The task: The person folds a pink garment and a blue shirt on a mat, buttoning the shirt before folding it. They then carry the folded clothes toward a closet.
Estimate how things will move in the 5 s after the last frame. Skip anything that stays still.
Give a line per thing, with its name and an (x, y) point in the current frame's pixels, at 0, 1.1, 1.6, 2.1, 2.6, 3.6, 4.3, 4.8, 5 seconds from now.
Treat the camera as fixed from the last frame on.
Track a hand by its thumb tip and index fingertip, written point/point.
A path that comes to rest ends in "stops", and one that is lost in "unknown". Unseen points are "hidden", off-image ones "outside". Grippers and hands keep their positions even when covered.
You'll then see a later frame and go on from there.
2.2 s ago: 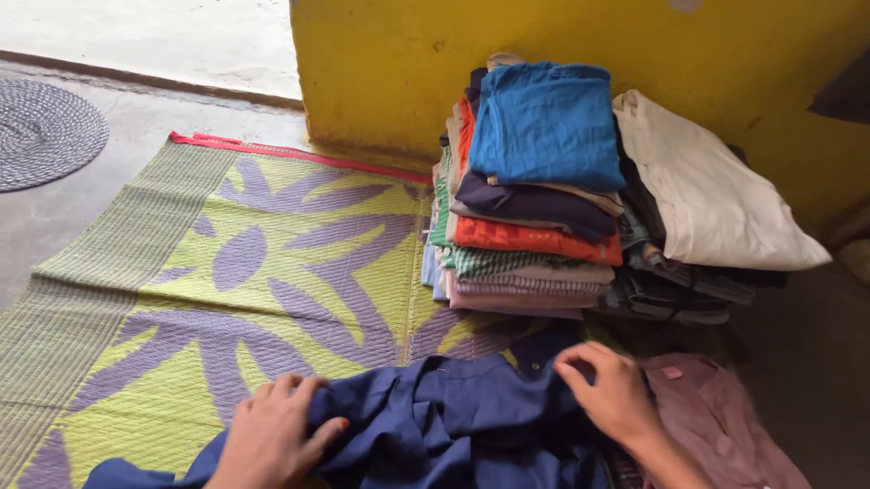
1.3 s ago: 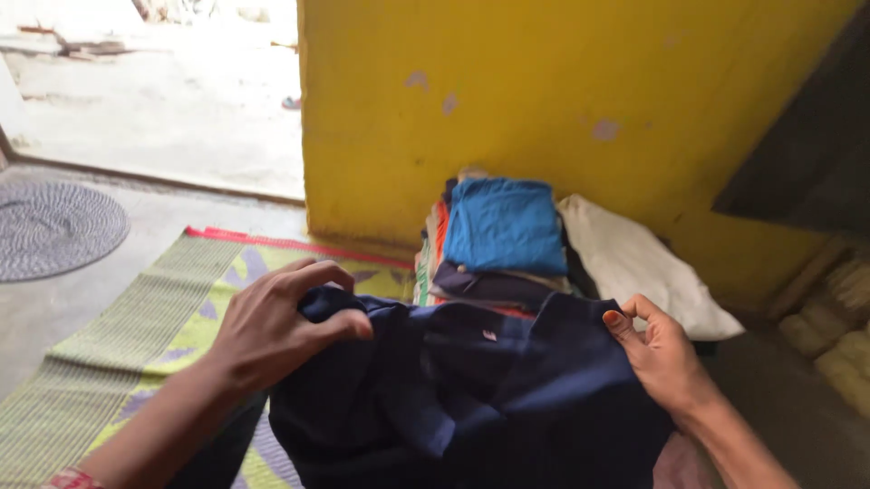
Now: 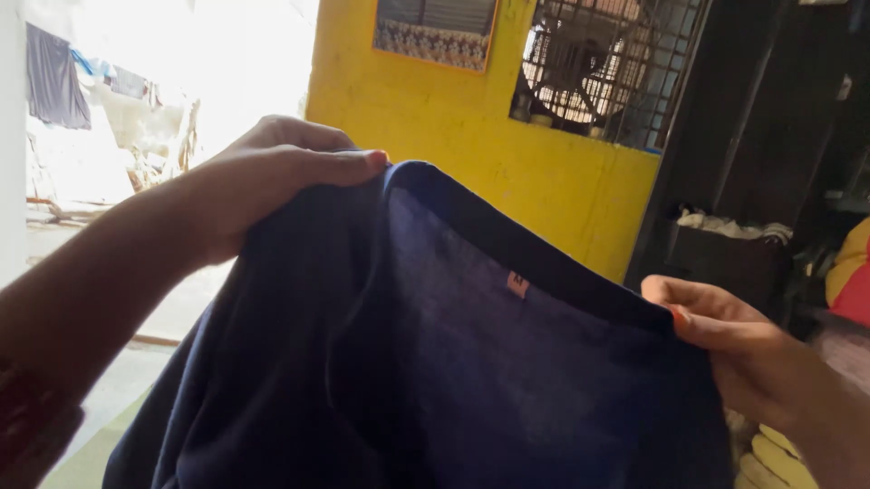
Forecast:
navy blue button-up shirt: (435, 374) (462, 484) outside outside outside outside outside stops
left hand: (375, 169)/(377, 197) (416, 330)/(410, 372) outside/(367, 483) outside outside outside outside outside outside
right hand: (678, 316)/(663, 326) (572, 391)/(563, 417) outside outside outside outside outside outside outside

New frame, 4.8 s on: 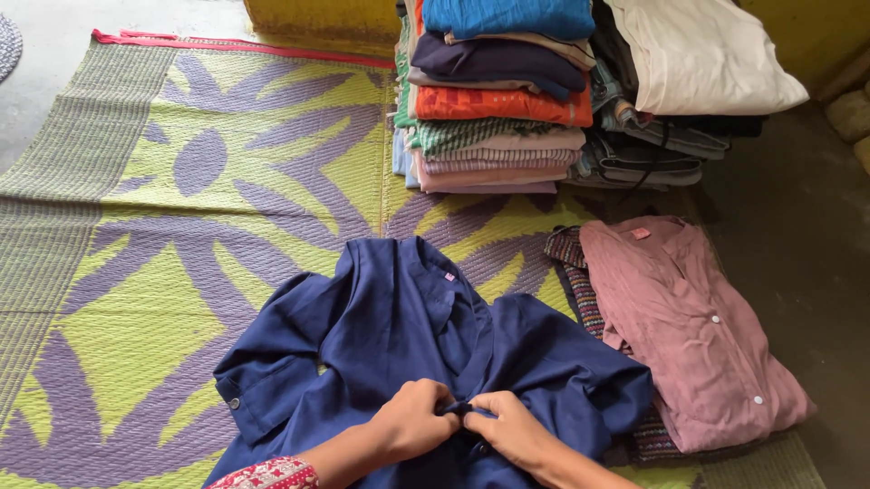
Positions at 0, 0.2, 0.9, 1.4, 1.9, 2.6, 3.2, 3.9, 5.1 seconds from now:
navy blue button-up shirt: (432, 380) (434, 380) (430, 377) (428, 363) (426, 344) (439, 361) (437, 360) (439, 361) (443, 367)
left hand: (457, 418)/(447, 413) (471, 413)/(449, 416) (429, 396)/(421, 405) (431, 337)/(452, 300) (432, 280)/(424, 254) (449, 428)/(446, 400) (452, 416)/(467, 391) (463, 392)/(460, 369) (472, 365)/(473, 370)
right hand: (465, 421)/(462, 431) (461, 422)/(462, 424) (469, 416)/(474, 421) (474, 389)/(468, 362) (501, 275)/(507, 254) (494, 402)/(496, 378) (471, 401)/(481, 387) (481, 399)/(491, 380) (477, 363)/(482, 372)

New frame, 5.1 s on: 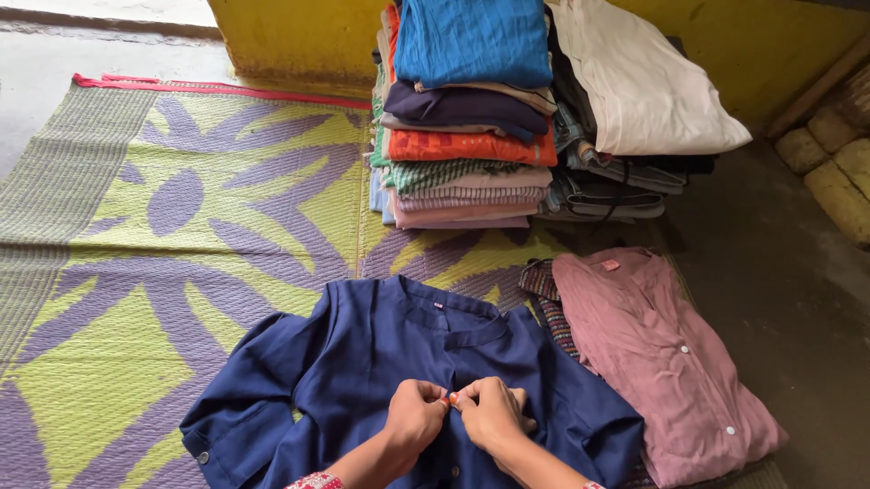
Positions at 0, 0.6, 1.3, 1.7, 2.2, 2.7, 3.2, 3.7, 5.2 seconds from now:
navy blue button-up shirt: (419, 401) (417, 400) (416, 397) (418, 400) (418, 403) (419, 417) (413, 401) (412, 398) (414, 421)
left hand: (447, 398)/(448, 403) (440, 392)/(447, 401) (449, 406)/(443, 403) (452, 404)/(445, 398) (459, 403)/(450, 405) (442, 381)/(447, 389) (436, 311)/(426, 315) (385, 455)/(402, 420) (433, 472)/(434, 472)
right hand: (452, 396)/(458, 404) (455, 390)/(457, 400) (465, 398)/(461, 398) (455, 394)/(464, 426) (464, 393)/(468, 412) (461, 377)/(464, 392) (488, 344)/(493, 327) (492, 487)/(495, 480) outside/(453, 470)

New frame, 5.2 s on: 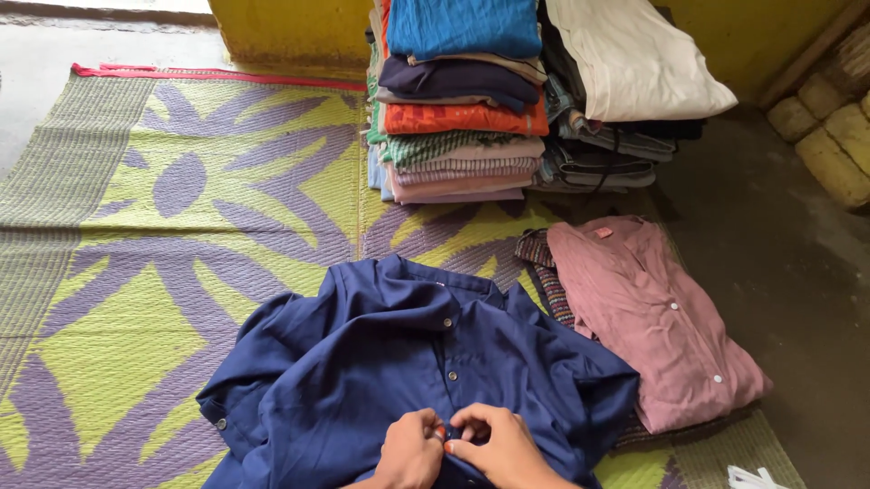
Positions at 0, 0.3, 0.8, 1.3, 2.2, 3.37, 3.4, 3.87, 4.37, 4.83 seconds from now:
navy blue button-up shirt: (419, 384) (418, 387) (420, 389) (420, 389) (418, 387) (424, 342) (423, 339) (417, 341) (417, 362) (416, 359)
left hand: (438, 430)/(439, 431) (434, 417)/(432, 421) (446, 436)/(438, 426) (448, 433)/(444, 428) (440, 422)/(436, 425) (421, 255)/(419, 237) (421, 262)/(419, 234) (437, 400)/(441, 378) (438, 433)/(442, 428) (432, 416)/(433, 399)
right hand: (452, 445)/(456, 427) (447, 441)/(454, 425) (461, 435)/(459, 428) (464, 428)/(454, 432) (498, 483)/(501, 487) (491, 258)/(491, 250) (489, 261)/(489, 247) (476, 368)/(469, 365) (481, 423)/(482, 414) (477, 413)/(480, 407)

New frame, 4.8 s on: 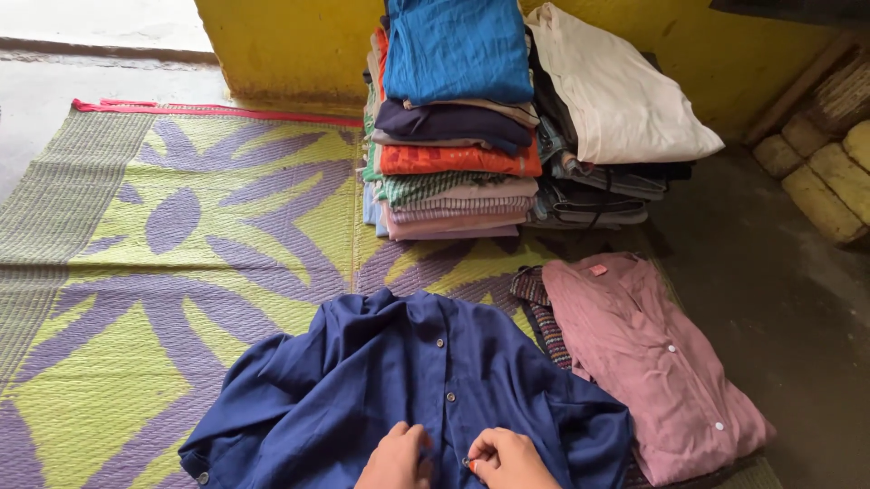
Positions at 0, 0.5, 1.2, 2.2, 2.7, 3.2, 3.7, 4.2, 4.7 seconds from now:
navy blue button-up shirt: (411, 405) (411, 394) (414, 424) (411, 429) (412, 429) (412, 432) (412, 434) stops
left hand: (427, 467)/(428, 448) (420, 462)/(420, 455) (456, 479)/(427, 465) (446, 459)/(450, 463) (450, 462)/(449, 462) (460, 461)/(449, 464) (449, 452)/(450, 459) (448, 455)/(448, 460) (443, 427)/(442, 434)
right hand: (473, 465)/(477, 458) (475, 458)/(472, 456) (468, 465)/(474, 467) (461, 455)/(465, 466) (460, 453)/(461, 462) (465, 452)/(463, 458) (467, 452)/(471, 456) (462, 457)/(467, 461) (459, 431)/(471, 459)

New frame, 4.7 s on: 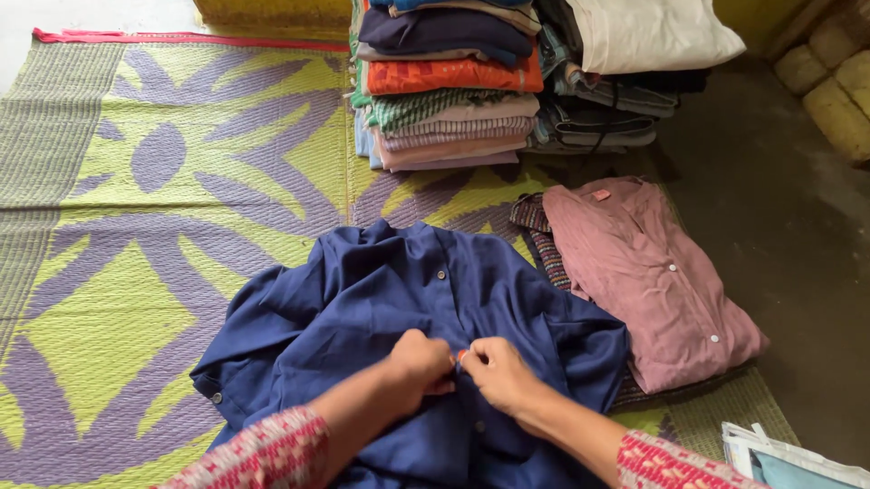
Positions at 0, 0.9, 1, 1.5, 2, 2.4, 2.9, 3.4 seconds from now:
navy blue button-up shirt: (412, 364) (411, 329) (410, 329) (408, 346) (411, 346) (411, 337) (412, 323) (434, 275)
left hand: (447, 354)/(446, 361) (432, 236)/(434, 240) (418, 238)/(418, 238) (389, 445)/(406, 328) (389, 356)/(417, 254) (408, 279)/(399, 249) (349, 248)/(327, 238) (308, 123)/(284, 82)
right hand: (462, 355)/(474, 379) (451, 248)/(449, 253) (460, 261)/(467, 249) (513, 376)/(504, 366) (473, 343)/(462, 283) (462, 322)/(459, 278) (483, 273)/(503, 249) (636, 139)/(600, 171)

